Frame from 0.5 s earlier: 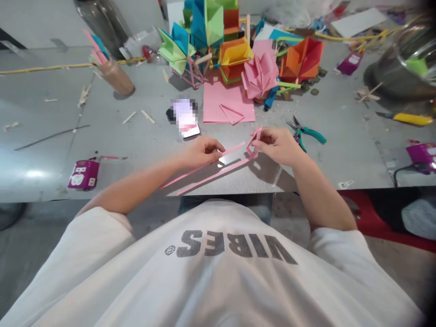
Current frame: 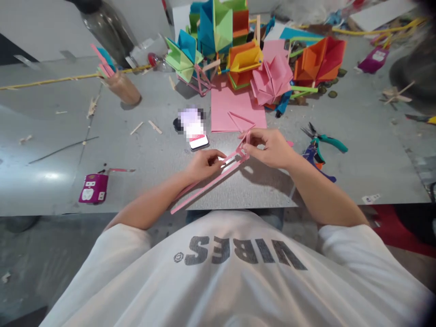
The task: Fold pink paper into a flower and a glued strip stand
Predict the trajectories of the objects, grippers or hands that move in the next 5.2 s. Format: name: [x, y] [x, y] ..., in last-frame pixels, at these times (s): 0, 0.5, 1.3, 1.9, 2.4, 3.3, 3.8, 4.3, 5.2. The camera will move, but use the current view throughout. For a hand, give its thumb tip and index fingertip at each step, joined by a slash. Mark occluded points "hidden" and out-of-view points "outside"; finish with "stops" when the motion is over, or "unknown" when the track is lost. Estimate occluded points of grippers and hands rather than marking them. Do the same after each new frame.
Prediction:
long pink paper strip: [208, 173] [210, 177] [219, 195] [241, 179] [239, 177] [204, 187] [195, 175] [192, 179] [189, 168]
pink paper triangle with long strip attached: [226, 173] [228, 178] [249, 200] [254, 206] [252, 204] [231, 182] [225, 175] [227, 176] [224, 173]
left hand: [223, 164]/[226, 161] [226, 167]/[226, 166] [237, 178]/[240, 176] [243, 181]/[248, 178] [242, 180]/[247, 177] [245, 161]/[241, 158] [246, 158]/[240, 154] [248, 160]/[240, 156] [245, 157]/[240, 155]

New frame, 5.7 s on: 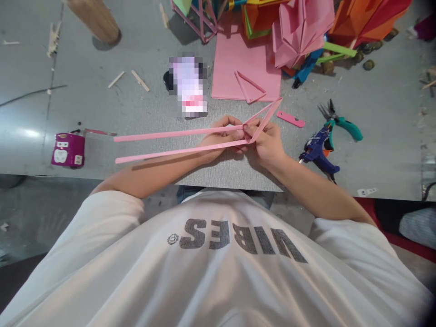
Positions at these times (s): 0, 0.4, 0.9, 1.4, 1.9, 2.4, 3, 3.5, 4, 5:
long pink paper strip: [179, 134] [178, 132] [176, 140] [128, 124] [138, 157] [131, 147] [167, 117] [164, 114] [158, 121] [204, 87]
pink paper triangle with long strip attached: [218, 146] [218, 146] [218, 151] [208, 152] [214, 165] [210, 158] [209, 141] [206, 140] [208, 148] [226, 119]
left hand: [247, 131]/[241, 130] [246, 131]/[239, 129] [248, 136]/[241, 129] [242, 137]/[240, 135] [245, 138]/[239, 139] [243, 136]/[237, 137] [243, 129]/[233, 128] [242, 131]/[232, 131] [243, 138]/[235, 136] [239, 145]/[239, 121]
right hand: [242, 122]/[247, 134] [236, 128]/[244, 136] [235, 128]/[242, 134] [234, 132]/[239, 137] [235, 137]/[241, 140] [235, 134]/[240, 138] [235, 129]/[240, 132] [233, 132]/[240, 132] [237, 133]/[243, 136] [244, 120]/[250, 124]

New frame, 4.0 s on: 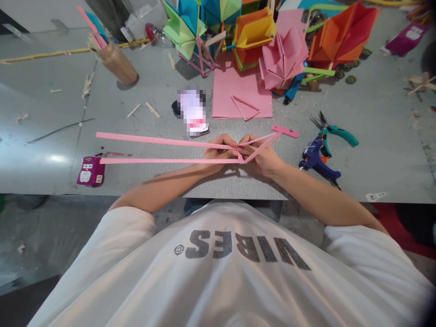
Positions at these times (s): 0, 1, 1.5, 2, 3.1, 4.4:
long pink paper strip: [168, 142] [205, 112] [273, 89] [257, 89] [223, 151] [224, 152]
pink paper triangle with long strip attached: [211, 162] [226, 136] [246, 126] [236, 121] [204, 169] [207, 166]
pink paper triangle: [245, 108] [245, 108] [245, 108] [245, 108] [278, 140] [248, 150]
left hand: [241, 151]/[235, 149] [239, 157]/[237, 136] [225, 128]/[222, 134] [216, 121]/[216, 127] [184, 166]/[183, 164] [188, 161]/[189, 163]
right hand: [235, 147]/[242, 149] [242, 135]/[248, 138] [238, 145]/[238, 149] [256, 106]/[259, 108] [273, 148]/[279, 149] [252, 162]/[250, 164]

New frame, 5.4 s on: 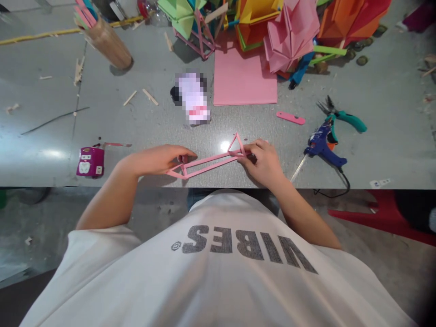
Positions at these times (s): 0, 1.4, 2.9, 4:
long pink paper strip: [211, 158] [227, 151] stops
pink paper triangle with long strip attached: [202, 171] [211, 173] [214, 176] [218, 181]
left hand: [182, 166]/[195, 161] [228, 162]/[227, 156] [228, 151]/[228, 148] [226, 152]/[223, 152]
right hand: [238, 157]/[240, 154] [234, 162]/[232, 161] [231, 163]/[233, 164] [232, 161]/[236, 163]

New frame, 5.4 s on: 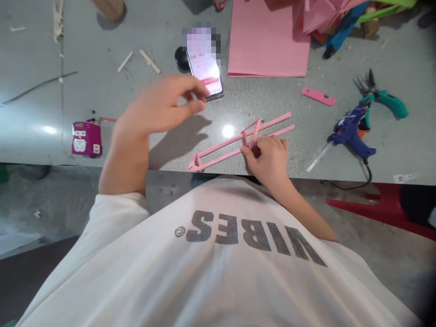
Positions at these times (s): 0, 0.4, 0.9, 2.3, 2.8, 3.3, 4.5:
pink paper triangle with long strip attached: [221, 159] [221, 155] [222, 149] [223, 149] [222, 149] [223, 148] [223, 153]
pink paper triangle: [251, 135] [255, 135] [253, 134] [257, 135] [255, 136] [255, 134] [264, 141]
left hand: [206, 111]/[214, 105] [238, 187]/[246, 163] [251, 182]/[248, 139] [247, 179]/[247, 139] [247, 178]/[246, 139] [252, 182]/[247, 144] [251, 176]/[251, 145]
right hand: [243, 146]/[253, 156] [244, 146]/[253, 156] [248, 150]/[249, 154] [239, 161]/[248, 129] [268, 152]/[270, 141] [273, 142]/[270, 141] unknown

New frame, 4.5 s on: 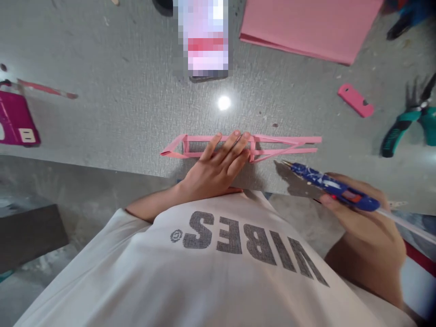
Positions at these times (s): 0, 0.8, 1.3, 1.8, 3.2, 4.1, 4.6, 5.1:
pink paper triangle with long strip attached: [217, 154] [216, 155] [216, 156] [217, 153] [216, 145] [214, 146] stops
pink paper triangle: [270, 149] [270, 150] [270, 150] [268, 148] [260, 137] [261, 131] [260, 137] [268, 138]
blue hot glue gun: hidden hidden hidden [301, 170] [381, 165] stops

